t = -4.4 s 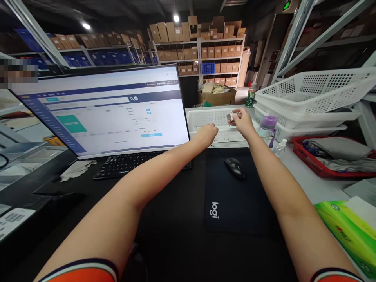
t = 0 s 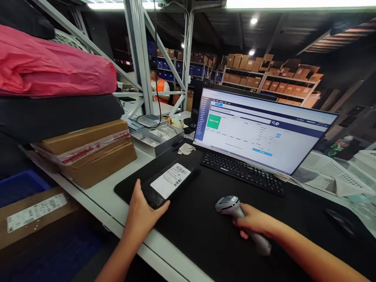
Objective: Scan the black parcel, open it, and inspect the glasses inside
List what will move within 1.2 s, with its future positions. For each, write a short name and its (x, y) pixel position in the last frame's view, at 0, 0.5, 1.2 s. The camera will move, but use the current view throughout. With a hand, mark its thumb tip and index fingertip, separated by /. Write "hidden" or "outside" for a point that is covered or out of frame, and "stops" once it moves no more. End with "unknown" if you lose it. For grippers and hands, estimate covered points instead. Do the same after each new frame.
black plastic parcel bag: (169, 182) (177, 198) (176, 196)
gray barcode scanner: (241, 219) (244, 204) (256, 233)
left hand: (165, 198)/(137, 179) (166, 212)/(157, 192) (165, 214)/(160, 196)
right hand: (234, 225)/(230, 216) (236, 210)/(232, 206) (255, 243)/(253, 245)

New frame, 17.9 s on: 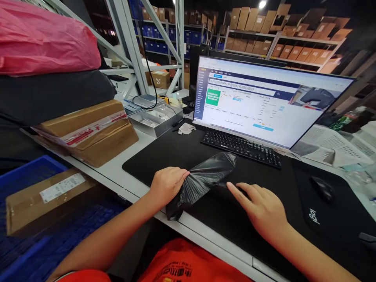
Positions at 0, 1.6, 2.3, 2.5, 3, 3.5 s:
black plastic parcel bag: (199, 182) (195, 177) (198, 190) (198, 188) (199, 185) (192, 181)
silver glasses box: hidden hidden hidden hidden (205, 169) (194, 171)
slim black utility knife: (222, 186) hidden (293, 175) stops
left hand: (188, 172)/(186, 176) (196, 158)/(191, 162) (210, 172)/(204, 170) (205, 168)/(201, 169) (186, 157)/(190, 154) (176, 198)/(179, 183)

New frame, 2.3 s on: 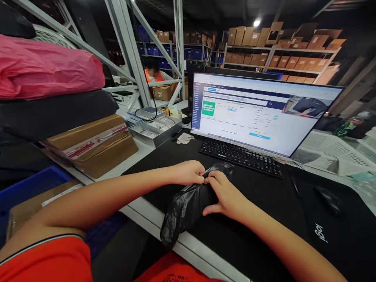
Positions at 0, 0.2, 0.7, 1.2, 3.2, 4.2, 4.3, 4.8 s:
black plastic parcel bag: (191, 202) (191, 200) (193, 196) (185, 192) (163, 176) (147, 154) stops
silver glasses box: hidden hidden (199, 180) (189, 182) (231, 179) (246, 191) (244, 196) (218, 182)
left hand: (203, 182)/(198, 181) (199, 179)/(194, 179) (181, 167)/(185, 164) (169, 210)/(172, 194) (142, 169)/(146, 166) (210, 171)/(218, 170) (213, 172)/(223, 175) (218, 197)/(207, 160)
right hand: (201, 215)/(202, 184) (204, 221)/(205, 193) (218, 202)/(220, 203) (180, 216)/(196, 208) (249, 175)/(248, 161) (267, 189)/(267, 174) (269, 189)/(268, 173) (238, 207)/(250, 172)

